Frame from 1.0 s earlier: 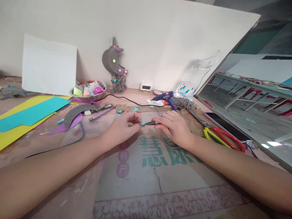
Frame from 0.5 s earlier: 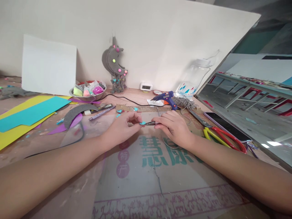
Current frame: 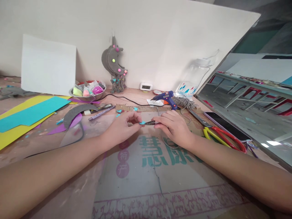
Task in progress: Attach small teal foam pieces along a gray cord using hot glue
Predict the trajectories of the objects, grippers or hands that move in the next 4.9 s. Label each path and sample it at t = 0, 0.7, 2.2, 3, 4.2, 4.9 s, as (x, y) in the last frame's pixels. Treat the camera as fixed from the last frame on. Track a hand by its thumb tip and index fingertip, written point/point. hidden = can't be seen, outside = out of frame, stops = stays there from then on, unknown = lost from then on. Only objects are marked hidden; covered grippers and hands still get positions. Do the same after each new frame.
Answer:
pink thread snips: (154, 123) (154, 123) (148, 143) (145, 147) (155, 123) (155, 123)
left hand: (139, 126)/(142, 124) (140, 126)/(141, 124) (138, 125)/(146, 122) (143, 119)/(142, 122) (141, 123)/(142, 122) (142, 125)/(143, 124)
right hand: (155, 126)/(153, 121) (155, 126)/(153, 121) (149, 125)/(149, 127) (151, 155)/(147, 144) (156, 127)/(154, 119) (155, 128)/(154, 121)

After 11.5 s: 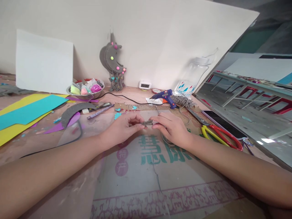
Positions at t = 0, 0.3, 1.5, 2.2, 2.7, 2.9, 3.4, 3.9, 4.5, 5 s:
left hand: (145, 126)/(144, 127) (145, 125)/(144, 127) (142, 119)/(139, 128) (139, 118)/(136, 127) stops

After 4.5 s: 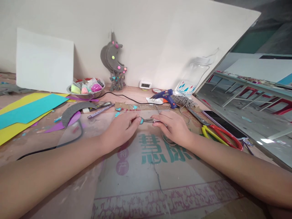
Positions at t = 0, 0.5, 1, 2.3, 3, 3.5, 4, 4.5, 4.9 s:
small teal foam piece: (141, 121) (142, 120) (140, 116) (145, 120) (143, 117) (139, 113) stops
pink thread snips: (153, 120) (154, 119) (152, 129) (149, 143) stops
blue hot glue gun: (165, 96) (165, 96) (165, 96) (165, 96) (170, 93) (177, 105) (167, 120) stops
left hand: (140, 119)/(135, 126) (140, 118)/(135, 126) (138, 113)/(136, 122) (143, 118)/(140, 126) (140, 115)/(139, 120) (137, 111)/(135, 118) stops
right hand: (154, 123)/(152, 119) (155, 122)/(152, 118) (154, 133)/(149, 124) (178, 96)/(182, 96) (166, 98)/(167, 101) (167, 111)/(168, 115) (160, 125)/(167, 127) (160, 124)/(163, 123) (158, 126)/(161, 124)

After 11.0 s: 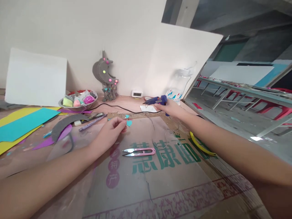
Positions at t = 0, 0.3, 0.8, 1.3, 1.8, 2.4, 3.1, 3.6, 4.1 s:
large scissors with red and yellow handles: (196, 137) (196, 137) (196, 137) (204, 132) (197, 124) (199, 125) (196, 125) (184, 121) (181, 123)
right hand: (155, 105)/(158, 107) (153, 108)/(156, 108) (195, 124)/(192, 122) (207, 139)/(202, 127) (189, 132)/(190, 117) (199, 136)/(170, 124) (195, 139)/(165, 120) (168, 138)/(173, 116) (169, 136)/(173, 119)

